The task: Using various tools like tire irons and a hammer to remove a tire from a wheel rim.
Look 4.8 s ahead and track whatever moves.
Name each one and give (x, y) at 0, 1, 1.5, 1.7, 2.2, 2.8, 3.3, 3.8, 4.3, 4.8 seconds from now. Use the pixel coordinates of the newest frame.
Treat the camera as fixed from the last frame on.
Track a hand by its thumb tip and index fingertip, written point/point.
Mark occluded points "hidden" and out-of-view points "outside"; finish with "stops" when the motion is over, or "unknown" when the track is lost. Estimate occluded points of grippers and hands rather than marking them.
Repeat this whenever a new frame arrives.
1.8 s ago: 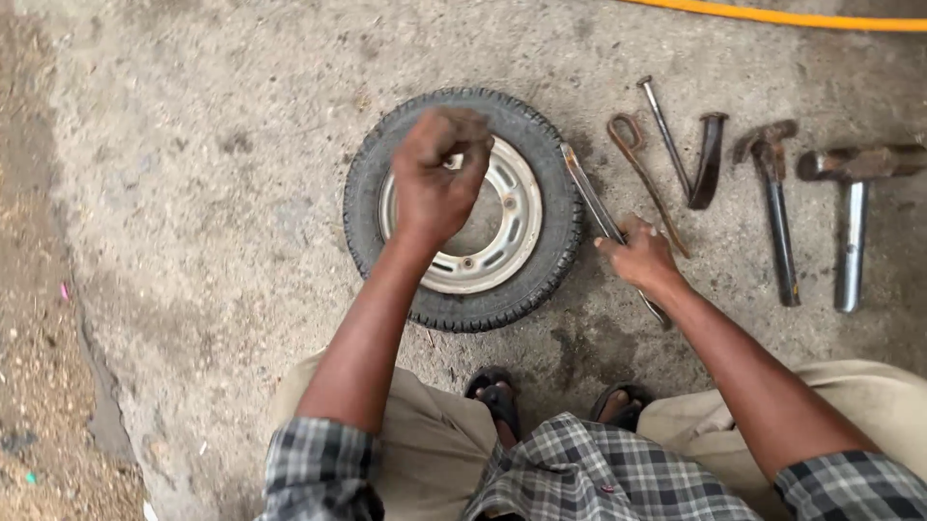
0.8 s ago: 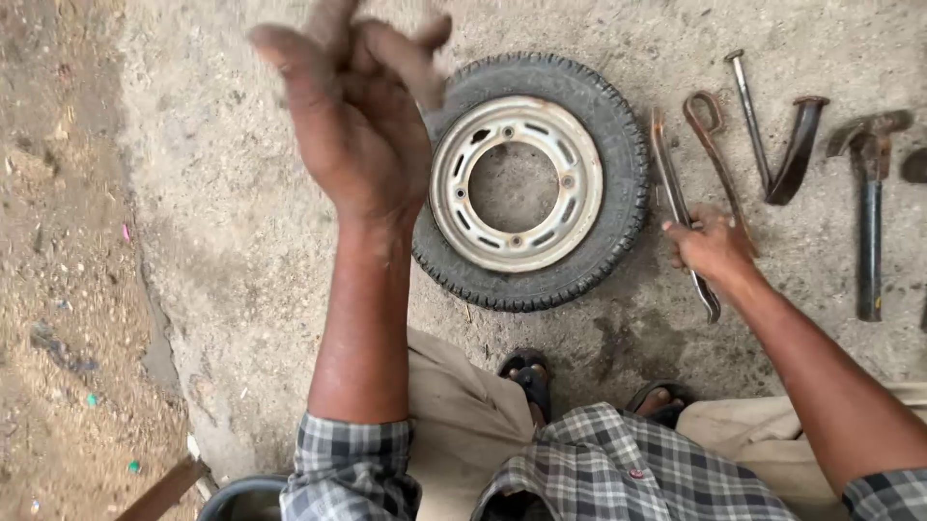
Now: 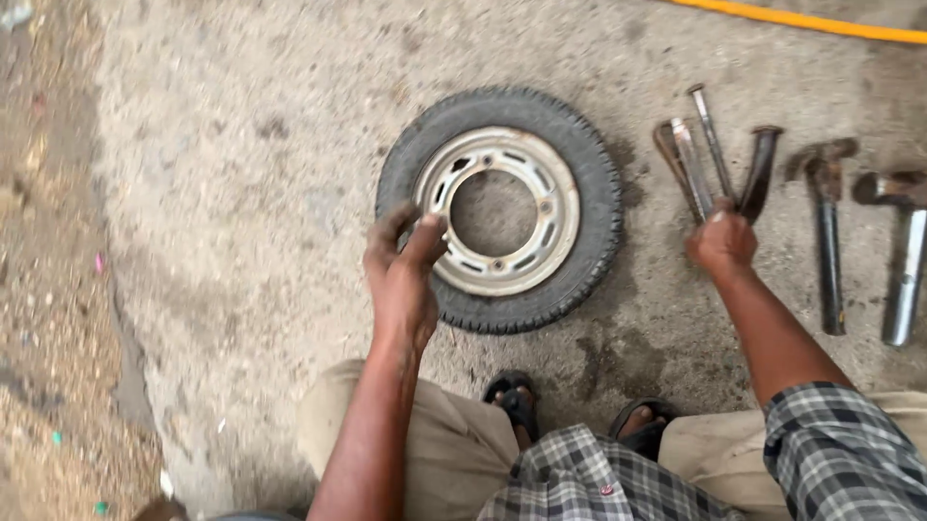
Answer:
long steel tire iron: (705, 203) (600, 192) (660, 188) (631, 224) outside outside outside outside outside outside
rusty loop-handled tire iron: (684, 181) (351, 230) (381, 231) (512, 236) hidden hidden hidden hidden hidden hidden
left hand: (435, 224)/(415, 205) (338, 181)/(354, 180) (401, 209)/(397, 202) (544, 223)/(528, 223) outside outside outside unknown
right hand: (692, 236)/(719, 217) (581, 249)/(577, 227) (593, 241)/(591, 251) (623, 256)/(620, 262) outside outside outside outside outside unknown

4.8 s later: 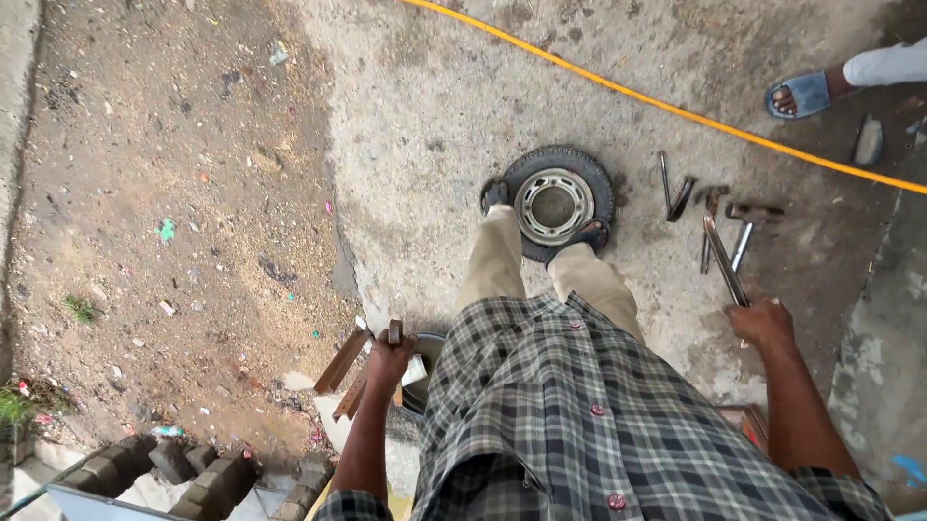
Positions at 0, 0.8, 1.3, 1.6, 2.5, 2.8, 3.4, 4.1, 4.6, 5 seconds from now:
long steel tire iron: (731, 281) (714, 302) (724, 276) (716, 278) (680, 228) (665, 222) (629, 169) (630, 170) (634, 180) (628, 184)
rusty loop-handled tire iron: (394, 349) (405, 277) (417, 288) (435, 220) (550, 107) (573, 122) (543, 132) (557, 130) (557, 152) (553, 155)
left hand: (413, 337)/(403, 341) (425, 267)/(415, 272) (439, 278)/(429, 285) (457, 212)/(442, 221) (559, 84)/(553, 92) (579, 101)/(576, 107) (545, 118)/(541, 123) (566, 131)/(556, 125) (569, 146)/(553, 157) (565, 150)/(552, 159)
right hand: (725, 307)/(743, 306) (705, 326)/(722, 319) (718, 298)/(733, 294) (711, 304)/(719, 306) (682, 252)/(686, 245) (667, 238)/(677, 222) (633, 180)/(634, 177) (636, 180)/(632, 179) (642, 184)/(643, 191) (633, 187)/(640, 190)

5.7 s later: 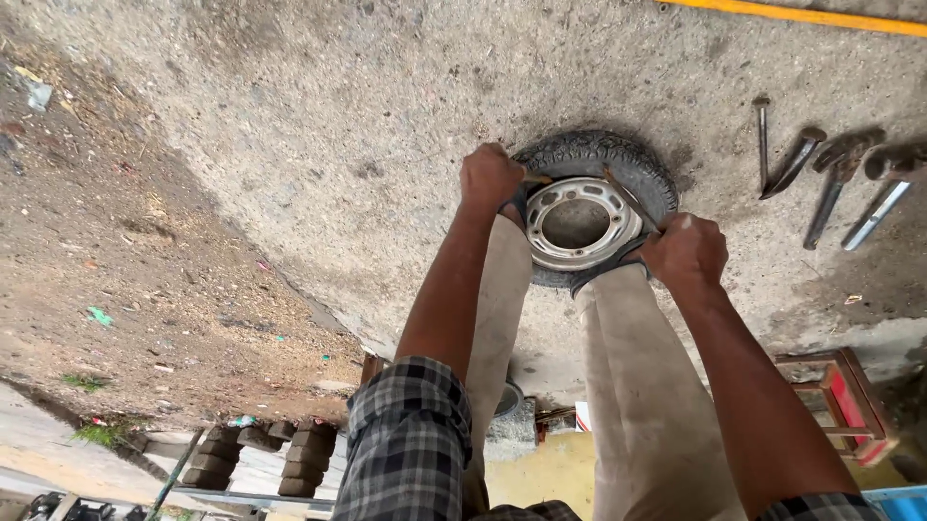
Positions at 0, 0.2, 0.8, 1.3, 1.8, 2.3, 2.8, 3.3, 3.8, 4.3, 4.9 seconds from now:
long steel tire iron: (646, 219) (653, 216) (649, 233) (645, 258) (658, 233) (653, 217) (646, 204) (659, 185) (668, 201) (651, 204) (629, 197)
rusty loop-handled tire iron: (507, 174) (513, 182) (518, 232) (512, 253) (538, 226) (521, 208) (514, 187) (520, 187) (505, 174) (525, 186) (489, 193)
left hand: (515, 167)/(506, 157) (521, 169)/(498, 170) (517, 213)/(511, 217) (517, 188)/(494, 165) (539, 201)/(532, 196) (544, 193)/(525, 172) (518, 179)/(512, 172) (528, 177)/(516, 176) (509, 163)/(503, 157) (524, 174)/(522, 178) (497, 187)/(494, 181)
right hand: (652, 238)/(664, 232) (662, 237)/(674, 232) (651, 250)/(661, 249) (645, 246)/(652, 243) (662, 242)/(667, 240) (666, 239)/(675, 238) (651, 219)/(658, 222) (665, 207)/(678, 198) (676, 217)/(687, 213) (657, 213)/(668, 225) (632, 210)/(644, 208)

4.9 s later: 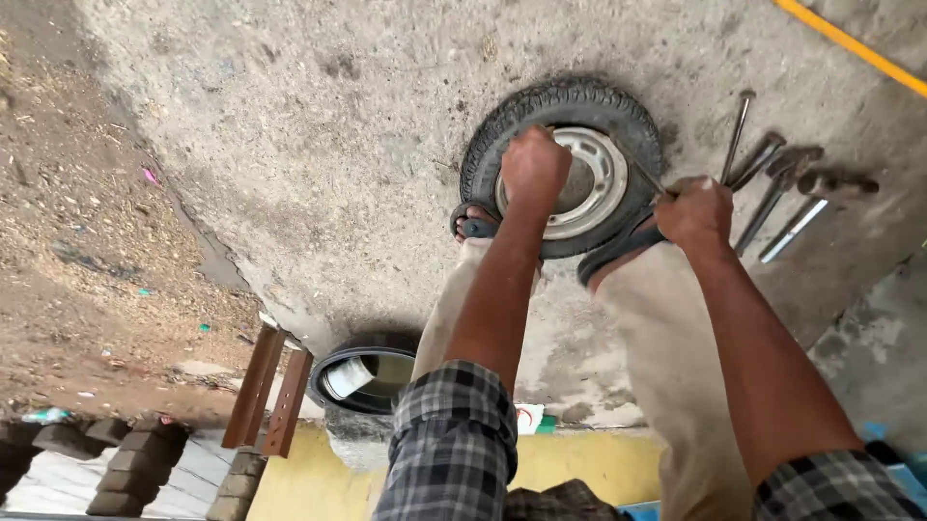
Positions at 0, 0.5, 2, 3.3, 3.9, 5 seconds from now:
long steel tire iron: (659, 188) (654, 178) (648, 172) (649, 175) (636, 162) (663, 148)
rusty loop-handled tire iron: (537, 153) (534, 146) (537, 159) (524, 163) (514, 150) (535, 120)
left hand: (552, 148)/(544, 143) (546, 141)/(543, 135) (540, 140)/(532, 131) (533, 154)/(525, 131) (526, 150)/(512, 112) (548, 117)/(542, 112)
right hand: (662, 201)/(669, 202) (663, 197)/(673, 200) (644, 169)/(664, 160) (651, 179)/(667, 174) (651, 191)/(657, 182) (674, 160)/(675, 158)

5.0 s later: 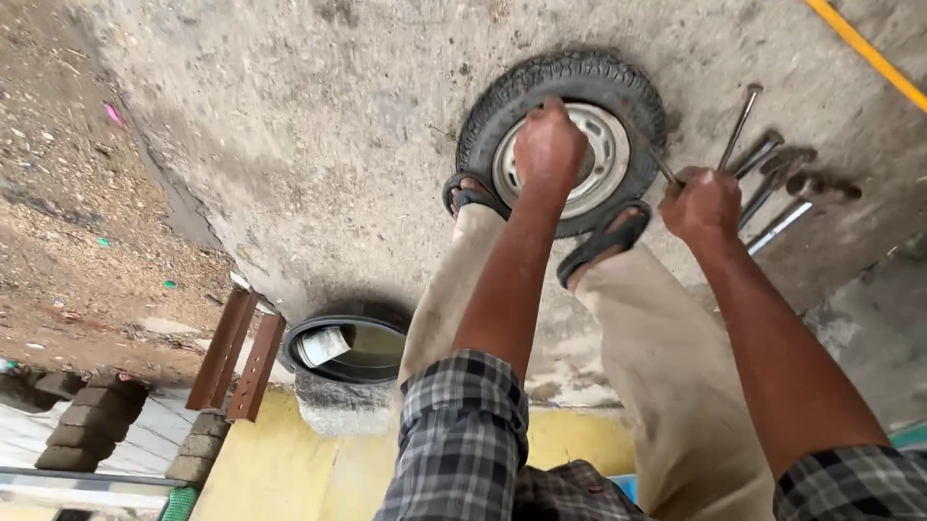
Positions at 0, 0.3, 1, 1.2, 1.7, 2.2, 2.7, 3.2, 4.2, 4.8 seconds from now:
long steel tire iron: (668, 174) (674, 188) (670, 210) (681, 213) (703, 223) (658, 258) (549, 245) (504, 203) (519, 203) (606, 236)
rusty loop-handled tire iron: (550, 130) (556, 151) (566, 150) (576, 173) (581, 187) (570, 160) (572, 175) (557, 126) (536, 148) (553, 225)
left hand: (565, 130)/(559, 123) (568, 136)/(562, 129) (591, 141)/(574, 142) (599, 145)/(583, 179) (588, 203)/(590, 211) (580, 170)/(581, 179) (593, 169)/(569, 168) (601, 190)/(584, 159) (562, 171)/(564, 169) (580, 168)/(562, 176)
right hand: (677, 187)/(678, 185) (710, 178)/(695, 183) (660, 231)/(675, 232) (666, 233)/(684, 223) (708, 250)/(702, 244) (660, 276)/(658, 267) (552, 273)/(555, 271) (546, 247)/(562, 246) (545, 231)/(545, 236) (594, 295)/(599, 302)

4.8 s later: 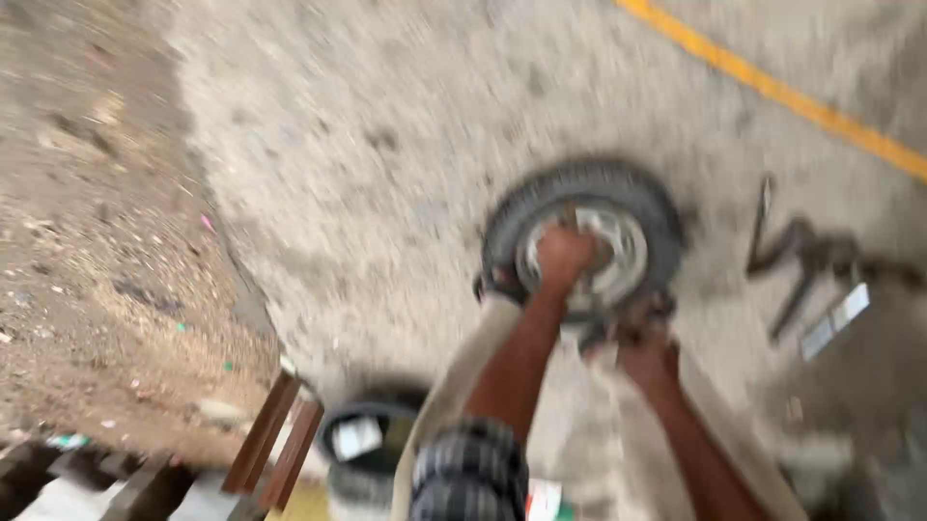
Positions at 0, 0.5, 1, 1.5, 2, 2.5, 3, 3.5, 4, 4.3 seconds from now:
long steel tire iron: (627, 245) (731, 267) (723, 259) (718, 331) (702, 321) (706, 253) (714, 241) (717, 296) (696, 341) (709, 326)
rusty loop-handled tire iron: (566, 239) (564, 188) (581, 127) (607, 219) (561, 217) (574, 263) (589, 298) (578, 293) (582, 295) (590, 291)
left hand: (583, 179)/(569, 190) (593, 165)/(565, 170) (597, 102)/(588, 99) (645, 188)/(642, 189) (588, 169)/(587, 184) (583, 234)/(579, 247) (582, 282)/(574, 293) (590, 276)/(580, 284) (596, 283)/(585, 288) (600, 281)/(590, 289)
right hand: (622, 305)/(629, 313) (737, 277)/(741, 270) (727, 270)/(730, 257) (725, 355)/(729, 333) (701, 336)/(711, 319) (707, 280)/(728, 270) (719, 254)/(729, 244) (708, 319)/(710, 312) (708, 373)/(715, 341) (718, 338)/(723, 351)

